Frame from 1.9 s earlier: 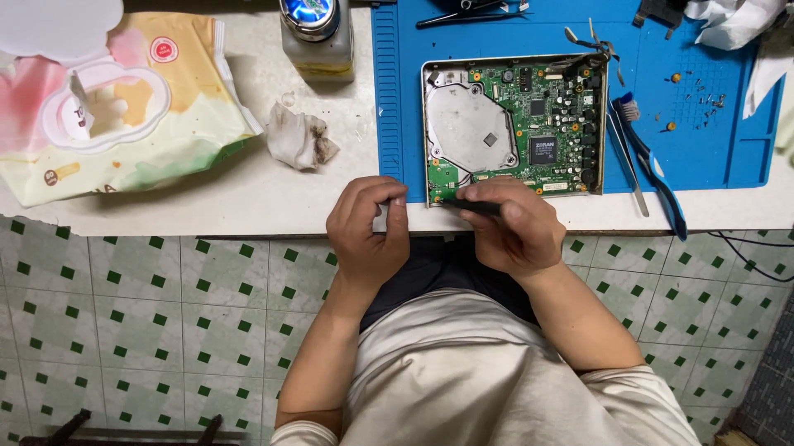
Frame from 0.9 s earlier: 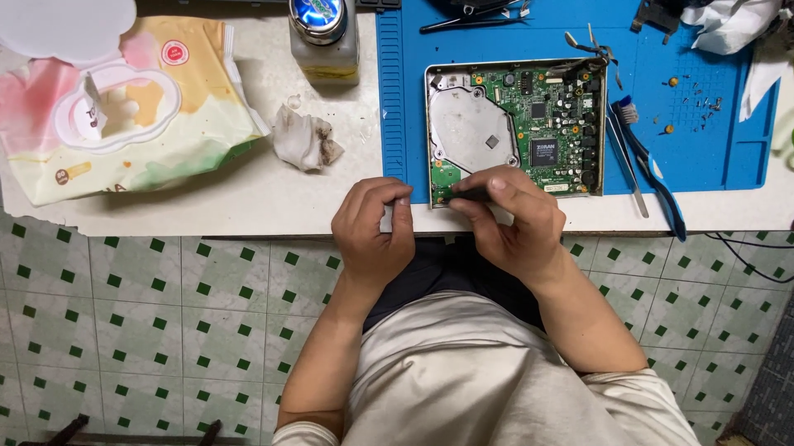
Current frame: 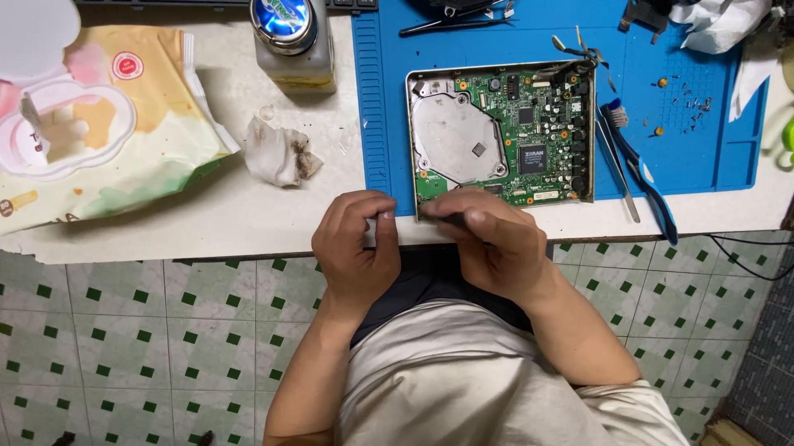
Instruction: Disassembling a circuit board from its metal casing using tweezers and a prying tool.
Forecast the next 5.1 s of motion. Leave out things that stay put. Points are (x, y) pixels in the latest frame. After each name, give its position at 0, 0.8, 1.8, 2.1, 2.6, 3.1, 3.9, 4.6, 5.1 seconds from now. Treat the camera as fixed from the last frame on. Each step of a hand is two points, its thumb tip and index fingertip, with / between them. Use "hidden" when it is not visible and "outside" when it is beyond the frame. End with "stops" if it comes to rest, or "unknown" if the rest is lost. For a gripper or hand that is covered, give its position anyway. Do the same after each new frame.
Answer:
black precision screwdriver: (454, 218) (456, 215) (455, 217) (461, 215) (449, 221) (451, 221) (457, 222) (513, 238) (561, 251)
left hand: (382, 204)/(395, 204) (381, 206)/(394, 206) (381, 208)/(396, 208) (381, 210)/(396, 208) (381, 209)/(396, 208) (392, 207)/(407, 199) (400, 202)/(415, 197) (423, 177)/(416, 171) (437, 181)/(441, 161)
right hand: (436, 222)/(463, 211) (435, 225)/(476, 204) (433, 227)/(474, 209) (434, 228)/(479, 207) (432, 230)/(467, 212) (437, 226)/(463, 215) (464, 213)/(431, 216) (462, 222)/(486, 217) (518, 247)/(586, 237)

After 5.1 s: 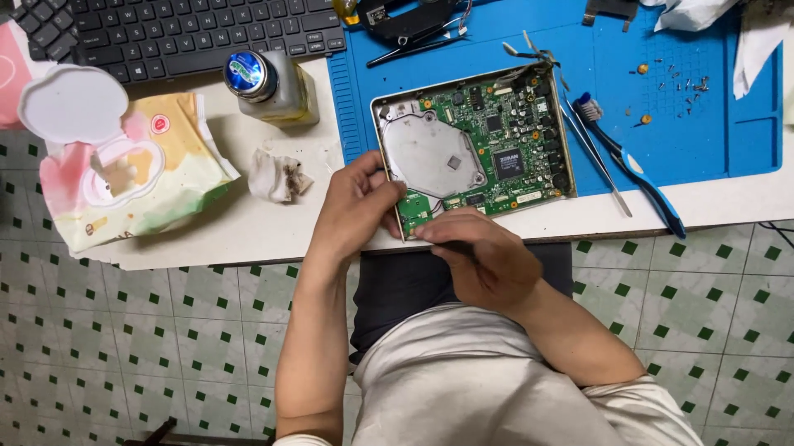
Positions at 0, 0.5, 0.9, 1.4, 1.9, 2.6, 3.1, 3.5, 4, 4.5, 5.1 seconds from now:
metal casing with green circuit board: (475, 149) (480, 143) (488, 151) (471, 142) (456, 112) (451, 105) (456, 110) (457, 120) (468, 124) (486, 131) (473, 142)
black precision screwdriver: (457, 247) (469, 232) (463, 231) (449, 274) (451, 257) (455, 258) (454, 245) (542, 249) (580, 241) (627, 200) (601, 205)
left hand: (396, 190)/(405, 171) (399, 190)/(409, 168) (402, 186)/(413, 166) (398, 209)/(389, 191) (396, 201)/(389, 178) (398, 199)/(388, 177) (403, 199)/(394, 176) (390, 198)/(390, 170) (393, 206)/(395, 178) (401, 219)/(402, 181) (410, 236)/(398, 177)
right hand: (435, 245)/(456, 232) (453, 236)/(468, 219) (495, 230)/(435, 216) (463, 286)/(423, 255) (462, 290)/(422, 247) (466, 283)/(431, 243) (436, 241)/(467, 279) (524, 256)/(618, 277) (570, 239)/(612, 218) (597, 186)/(587, 168) (573, 189)/(567, 175)

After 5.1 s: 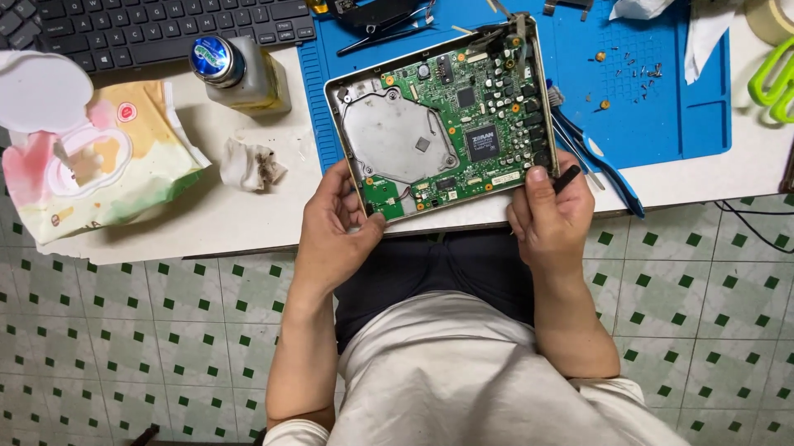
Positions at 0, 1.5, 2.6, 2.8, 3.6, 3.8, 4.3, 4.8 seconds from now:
metal casing with green circuit board: (443, 126) (439, 117) (439, 120) (438, 118) (432, 123) (432, 123) (391, 185) (427, 140)
black precision screwdriver: (563, 181) (552, 183) (550, 181) (551, 180) (547, 186) (547, 186) (492, 232) (530, 181)
left hand: (383, 218)/(370, 160) (409, 194)/(354, 121) (408, 194)/(348, 127) (407, 195)/(347, 128) (403, 202)/(347, 137) (405, 195)/(350, 136) (371, 242)/(320, 198) (403, 208)/(354, 164)
right hand: (537, 167)/(532, 154) (518, 173)/(521, 156) (521, 171)/(519, 156) (521, 170)/(521, 156) (519, 177)/(518, 162) (520, 176)/(517, 161) (475, 229)/(476, 196) (512, 181)/(518, 150)

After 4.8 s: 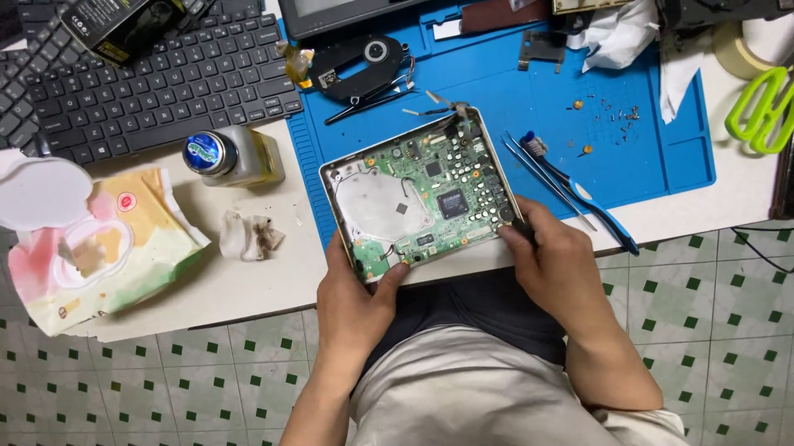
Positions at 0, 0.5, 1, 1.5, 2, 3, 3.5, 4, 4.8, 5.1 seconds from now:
black precision screwdriver: (524, 230) (522, 230) (531, 248) (530, 236) (530, 226) (515, 226) (488, 233) (480, 240) (471, 237) (485, 203)
left hand: (401, 267)/(350, 226) (397, 271)/(336, 230) (337, 142)/(341, 142) (337, 133)/(339, 126) (313, 152)/(330, 114) (383, 251)/(358, 219) (395, 255)/(370, 218) (394, 257)/(368, 221) (400, 255)/(371, 216) (405, 244)/(378, 210)
right hand: (506, 232)/(509, 200) (515, 235)/(511, 209) (508, 240)/(514, 220) (506, 238)/(515, 218) (512, 242)/(516, 209) (487, 230)/(555, 214) (476, 239)/(526, 232) (461, 249)/(513, 237) (459, 247)/(491, 233) (477, 215)/(513, 184)

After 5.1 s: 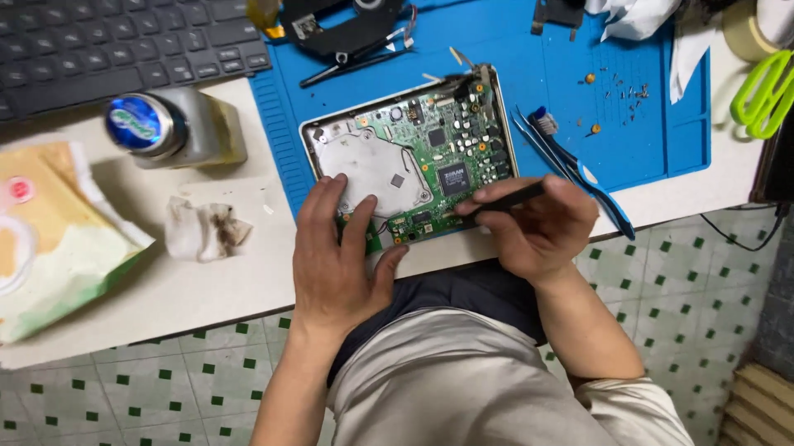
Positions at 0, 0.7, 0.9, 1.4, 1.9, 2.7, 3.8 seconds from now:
black precision screwdriver: (506, 201) (515, 225) (513, 233) (507, 231) (505, 236) (502, 238) (492, 244)
left hand: (403, 244)/(372, 204) (388, 244)/(370, 206) (388, 246)/(368, 211) (382, 251)/(364, 221) (378, 264)/(350, 224) (382, 257)/(350, 218) (380, 259)/(351, 226)
right hand: (490, 212)/(550, 183) (500, 232)/(569, 232) (527, 241)/(513, 225) (475, 238)/(527, 232) (541, 257)/(497, 221) (535, 263)/(487, 222) (519, 279)/(486, 243)

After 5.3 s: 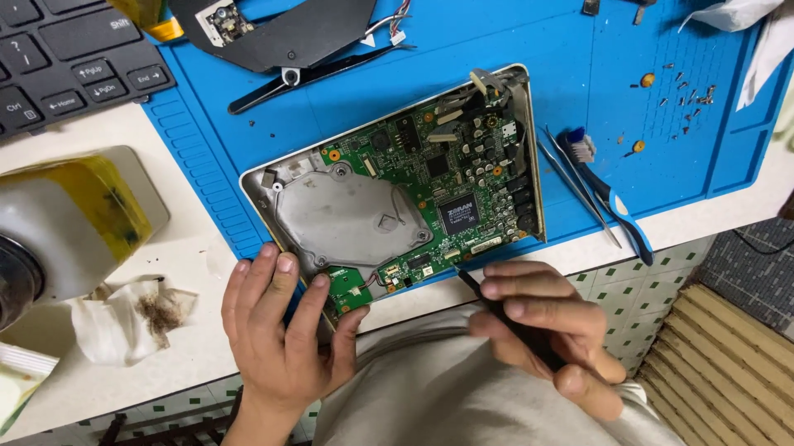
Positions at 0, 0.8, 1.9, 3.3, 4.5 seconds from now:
black precision screwdriver: (511, 322) (521, 330) (506, 318) (523, 321) (559, 281)
left hand: (361, 315)/(324, 280) (358, 316)/(322, 280) (340, 320)/(319, 290) (422, 317)/(417, 284) (429, 301)/(448, 276)
right hand: (499, 344)/(525, 320) (572, 357)/(496, 303) (536, 345)/(509, 297) (540, 330)/(488, 293) (518, 275)/(629, 294)

